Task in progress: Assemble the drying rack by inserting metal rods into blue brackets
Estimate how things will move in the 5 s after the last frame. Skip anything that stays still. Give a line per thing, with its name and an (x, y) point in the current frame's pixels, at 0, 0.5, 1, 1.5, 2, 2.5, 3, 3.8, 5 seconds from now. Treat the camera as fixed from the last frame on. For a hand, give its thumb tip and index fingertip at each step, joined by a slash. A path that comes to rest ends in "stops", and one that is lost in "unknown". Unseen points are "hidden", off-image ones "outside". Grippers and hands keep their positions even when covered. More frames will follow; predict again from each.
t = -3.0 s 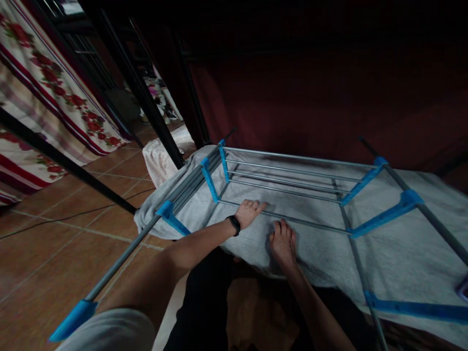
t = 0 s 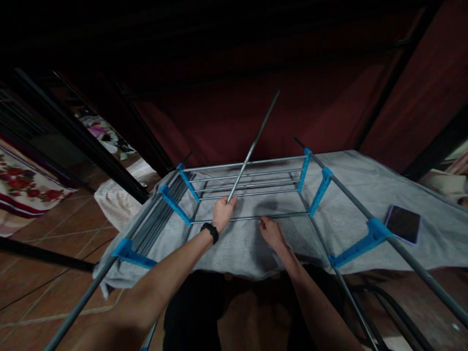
gray metal rod: (251, 151) (263, 192) (263, 201) (239, 214) (239, 218) (241, 215) (250, 215) (251, 215) (247, 217)
left hand: (235, 196)/(234, 206) (230, 223)/(229, 229) (212, 214)/(212, 221) (204, 222)/(209, 220) (223, 218)/(227, 219) (236, 220)/(236, 219) (245, 220)/(245, 219) stops
right hand: (263, 225)/(258, 221) (270, 212)/(271, 204) (269, 204)/(271, 195) (271, 204)/(271, 204) (276, 210)/(276, 211) (274, 204)/(273, 205) (290, 206)/(291, 205) (291, 204)/(292, 203) (270, 211)/(269, 210)

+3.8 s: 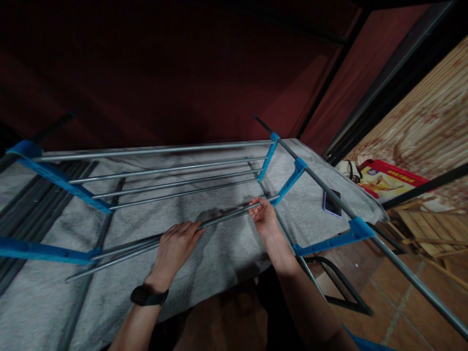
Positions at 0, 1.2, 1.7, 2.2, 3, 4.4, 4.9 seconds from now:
gray metal rod: (210, 222) (204, 227) (201, 227) (199, 226) (192, 225) (192, 223) (195, 226)
left hand: (202, 232)/(200, 228) (203, 232)/(201, 230) (190, 233)/(192, 227) (132, 253)/(130, 234) (35, 268)/(47, 270) (52, 255)/(65, 252) (66, 255)/(68, 255)
right hand: (257, 200)/(259, 200) (234, 213)/(232, 211) (225, 216)/(228, 213) (225, 215)/(228, 213) (228, 211)/(230, 209) stops

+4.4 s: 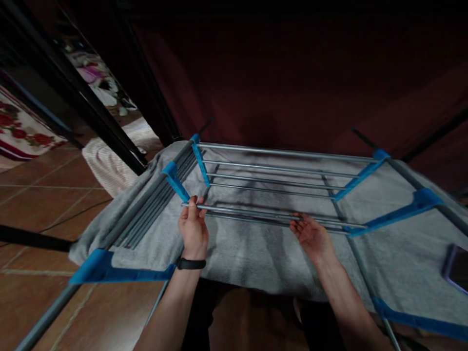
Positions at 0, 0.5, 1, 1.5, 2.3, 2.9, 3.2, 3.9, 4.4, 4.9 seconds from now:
left hand: (195, 200)/(197, 201) (196, 203)/(197, 203) (204, 206)/(205, 205) (186, 209)/(186, 209) (178, 188)/(189, 202) (174, 187)/(187, 201) unknown

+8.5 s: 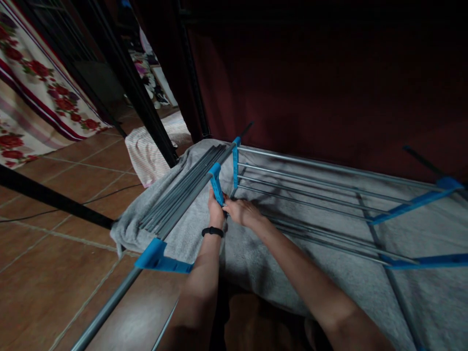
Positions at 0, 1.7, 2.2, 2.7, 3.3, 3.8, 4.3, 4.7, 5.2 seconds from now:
right hand: (224, 209)/(225, 206) (313, 231)/(319, 232) (313, 231)/(319, 233) (312, 233)/(321, 236) (317, 235)/(323, 235) (343, 229)/(346, 241) (347, 226)/(350, 239) (346, 226)/(347, 239) (359, 226)/(352, 235)

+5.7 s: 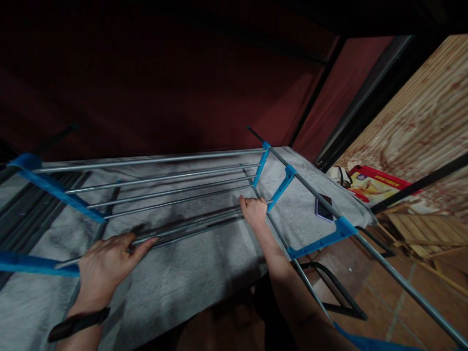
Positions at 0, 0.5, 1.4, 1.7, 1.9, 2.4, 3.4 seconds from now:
left hand: (150, 240)/(133, 250) (150, 239)/(133, 247) (155, 237)/(138, 245) (156, 237)/(139, 246) (155, 237)/(140, 244) (151, 238)/(141, 242) (138, 241)/(140, 236)
right hand: (242, 197)/(244, 207) (241, 196)/(243, 205) (240, 197)/(246, 204) (240, 198)/(247, 204) (239, 199)/(245, 206) (229, 204)/(236, 212) (229, 205)/(231, 210)

